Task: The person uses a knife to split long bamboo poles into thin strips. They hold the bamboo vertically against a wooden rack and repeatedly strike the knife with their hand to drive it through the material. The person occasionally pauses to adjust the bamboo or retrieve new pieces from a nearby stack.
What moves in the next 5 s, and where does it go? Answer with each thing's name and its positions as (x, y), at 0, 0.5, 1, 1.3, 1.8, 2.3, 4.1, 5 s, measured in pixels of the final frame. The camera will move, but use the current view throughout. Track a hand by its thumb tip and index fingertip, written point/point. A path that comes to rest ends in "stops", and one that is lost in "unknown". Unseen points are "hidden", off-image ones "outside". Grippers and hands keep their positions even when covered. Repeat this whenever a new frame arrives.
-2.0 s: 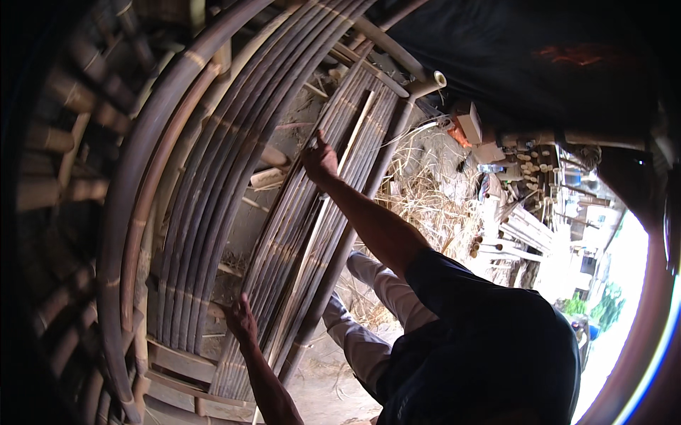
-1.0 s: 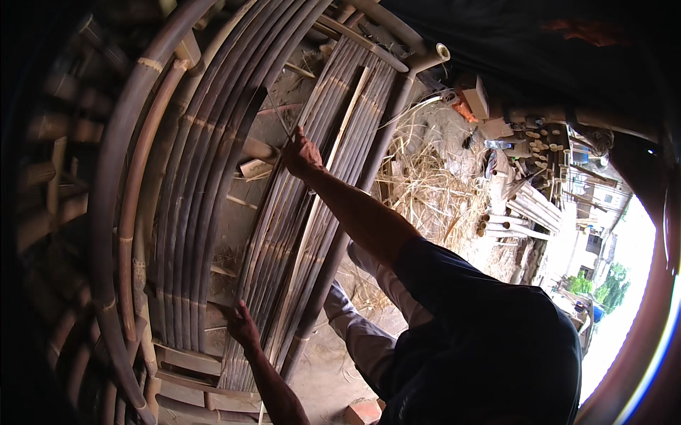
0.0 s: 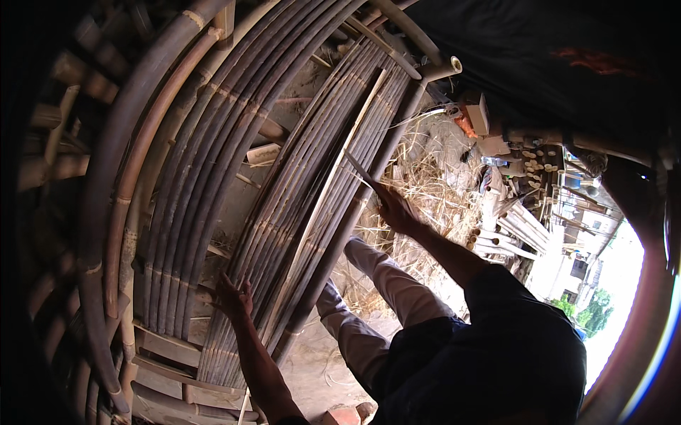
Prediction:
long-bladed knife: (364, 175) (322, 140) (419, 261) (450, 305) (548, 309) (590, 321) (625, 236) (626, 273)
long thin bamboo strip: (318, 208) (318, 208) (308, 242) (346, 257) (432, 288) (460, 281) (492, 367) (504, 361)
left hand: (247, 282)/(220, 272) (250, 294)/(218, 284) (295, 294)/(278, 287) (328, 318)/(320, 320) (497, 385)/(478, 390) (557, 355)/(551, 345) outside (573, 395)/(584, 380)
right hand: (382, 208)/(374, 177) (350, 155)/(331, 134) (463, 345)/(465, 341) (451, 325)/(455, 321) (541, 331)/(529, 332) (585, 333)/(576, 321) (619, 250)/(608, 244) (618, 287)/(603, 285)

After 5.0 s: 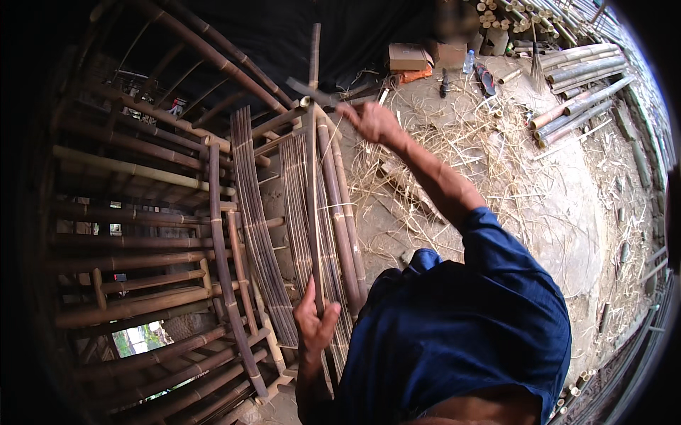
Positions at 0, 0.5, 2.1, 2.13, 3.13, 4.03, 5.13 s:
long-bladed knife: (321, 98) (355, 57) (412, 37) (401, 40) (396, 46) (330, 263) (336, 333)
long thin bamboo strip: (318, 271) (318, 274) (319, 274) (315, 266) (339, 270) (299, 335) (339, 374)
left hand: (333, 300)/(307, 270) (326, 360)/(309, 330) (310, 347)/(316, 336) (308, 334)/(314, 324) (328, 368)/(315, 342) (311, 359)/(303, 341) (350, 385)/(344, 372)
right hand: (337, 113)/(358, 128) (370, 76)/(382, 83) (414, 55)/(422, 61) (406, 63)/(413, 64) (402, 61)/(412, 77) (314, 280)/(310, 285) (349, 348)/(363, 331)

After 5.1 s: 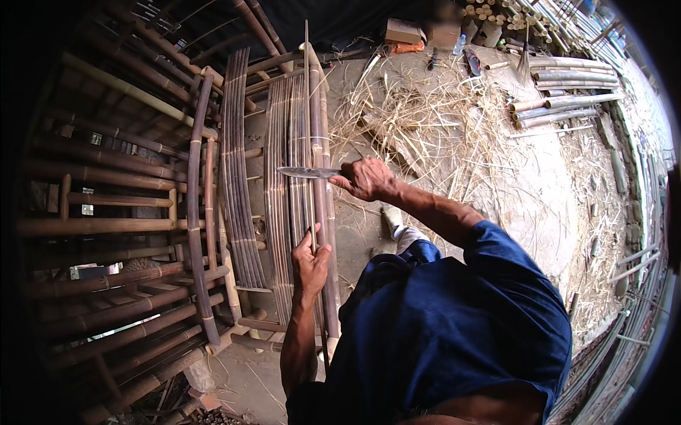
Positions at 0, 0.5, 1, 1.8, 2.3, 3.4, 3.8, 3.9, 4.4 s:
long-bladed knife: (317, 173) (329, 111) (316, 177) (296, 162) (326, 120) (330, 200) (343, 100) (344, 106) (300, 200)
long thin bamboo strip: (313, 228) (314, 232) (306, 251) (317, 211) (307, 225) (330, 215) (320, 218) (324, 226) (301, 235)
left hand: (325, 246)/(320, 227) (324, 291)/(319, 270) (313, 330)/(309, 313) (311, 218)/(321, 220) (311, 257)/(311, 249) (324, 230)/(325, 224) (305, 302)/(312, 313) (316, 292)/(318, 300) (314, 240)/(306, 229)
right hand: (331, 188)/(346, 182) (342, 123)/(363, 135) (342, 135)/(359, 134) (313, 183)/(328, 176) (330, 146)/(355, 147) (326, 214)/(333, 222) (331, 118)/(339, 134) (332, 118)/(350, 131) (314, 207)/(330, 201)

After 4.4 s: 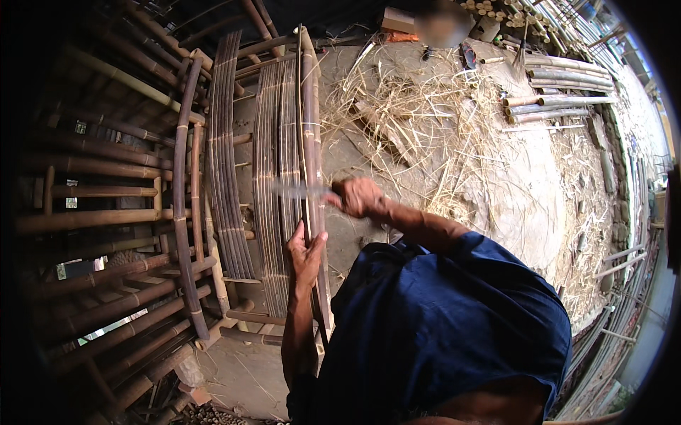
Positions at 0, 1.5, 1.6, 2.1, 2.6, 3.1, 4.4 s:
long-bladed knife: (306, 190) (279, 171) (279, 217) (298, 116) (352, 25) (344, 98) (340, 90)
long thin bamboo strip: (309, 228) (294, 216) (290, 222) (290, 243) (317, 227) (334, 140) (320, 126)
left hand: (323, 234)/(313, 222) (297, 223)/(292, 210) (292, 226)/(291, 215) (298, 282)/(295, 267) (310, 296)/(310, 284) (338, 154)/(336, 162) (312, 145)/(308, 158)
right hand: (324, 199)/(338, 192) (299, 192)/(318, 187) (303, 218)/(318, 197) (313, 125)/(335, 134) (360, 39)/(375, 66) (338, 110)/(340, 129) (353, 91)/(369, 102)

